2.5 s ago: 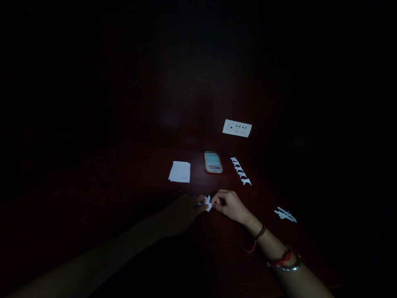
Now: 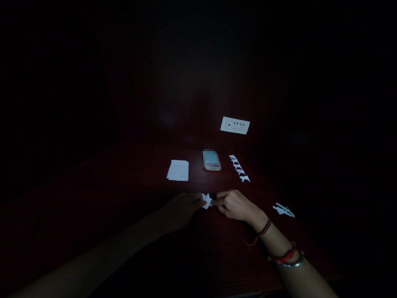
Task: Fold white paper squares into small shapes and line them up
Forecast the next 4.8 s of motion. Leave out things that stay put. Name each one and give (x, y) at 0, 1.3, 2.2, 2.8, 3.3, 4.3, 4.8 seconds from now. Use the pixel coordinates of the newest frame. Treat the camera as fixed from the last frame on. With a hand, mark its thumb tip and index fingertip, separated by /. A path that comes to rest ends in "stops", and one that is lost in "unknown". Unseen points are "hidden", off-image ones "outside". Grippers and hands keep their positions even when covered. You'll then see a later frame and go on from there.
white folded paper star: (207, 201) (204, 210) (206, 196) (207, 213) (207, 212) (204, 205) (203, 204)
left hand: (192, 210)/(209, 204) (197, 195)/(201, 193) (201, 198)/(200, 192) (188, 214)/(205, 217) (186, 216)/(207, 217) (187, 214)/(207, 209) (187, 215)/(207, 211)
right hand: (219, 206)/(212, 207) (212, 202)/(208, 197) (216, 193)/(213, 194) (216, 208)/(209, 206) (216, 208)/(208, 204) (210, 211)/(208, 211) (211, 211)/(208, 214)

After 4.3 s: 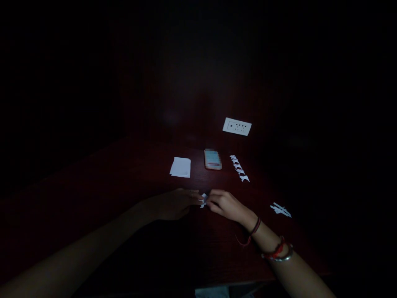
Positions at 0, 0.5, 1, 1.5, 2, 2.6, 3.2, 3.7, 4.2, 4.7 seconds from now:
left hand: (188, 207)/(206, 204) (188, 209)/(206, 206) (186, 212)/(206, 203) (186, 210)/(206, 207) (185, 212)/(204, 202) (182, 217)/(203, 204) (184, 218)/(204, 207) (190, 215)/(209, 210) (187, 215)/(206, 210) (182, 216)/(206, 211)

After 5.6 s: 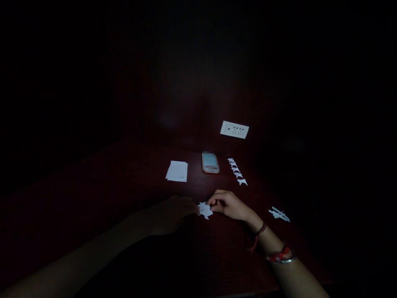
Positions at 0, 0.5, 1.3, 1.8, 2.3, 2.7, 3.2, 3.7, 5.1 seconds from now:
left hand: (180, 218)/(202, 213) (181, 216)/(203, 212) (189, 215)/(207, 213) (186, 219)/(205, 209) (184, 218)/(206, 216) (181, 213)/(203, 213) (184, 213)/(203, 212) (182, 214)/(204, 215) (185, 216)/(206, 214)
right hand: (211, 210)/(208, 206) (213, 217)/(205, 209) (209, 210)/(207, 209) (207, 208)/(207, 210) (209, 209)/(207, 207) (214, 210)/(206, 213) (215, 211)/(206, 214) (214, 200)/(205, 200) (207, 208)/(202, 211)

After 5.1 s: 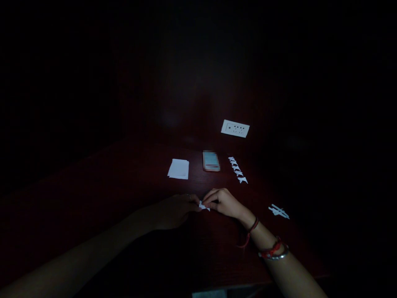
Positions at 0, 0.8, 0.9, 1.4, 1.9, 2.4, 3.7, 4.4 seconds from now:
white folded paper star: (204, 206) (202, 206) (201, 205) (204, 207) (204, 208) (202, 207) (206, 198) (216, 196)
left hand: (185, 213)/(206, 211) (186, 213)/(203, 212) (186, 213)/(203, 212) (184, 214)/(202, 215) (186, 214)/(202, 217) (183, 195)/(193, 194) (178, 187)/(186, 188) (188, 192)/(197, 192)
right hand: (206, 206)/(201, 208) (208, 210)/(202, 207) (209, 210)/(205, 210) (212, 207)/(206, 202) (215, 206)/(212, 204) (206, 214)/(201, 200) (210, 205)/(208, 188) (221, 202)/(220, 194)

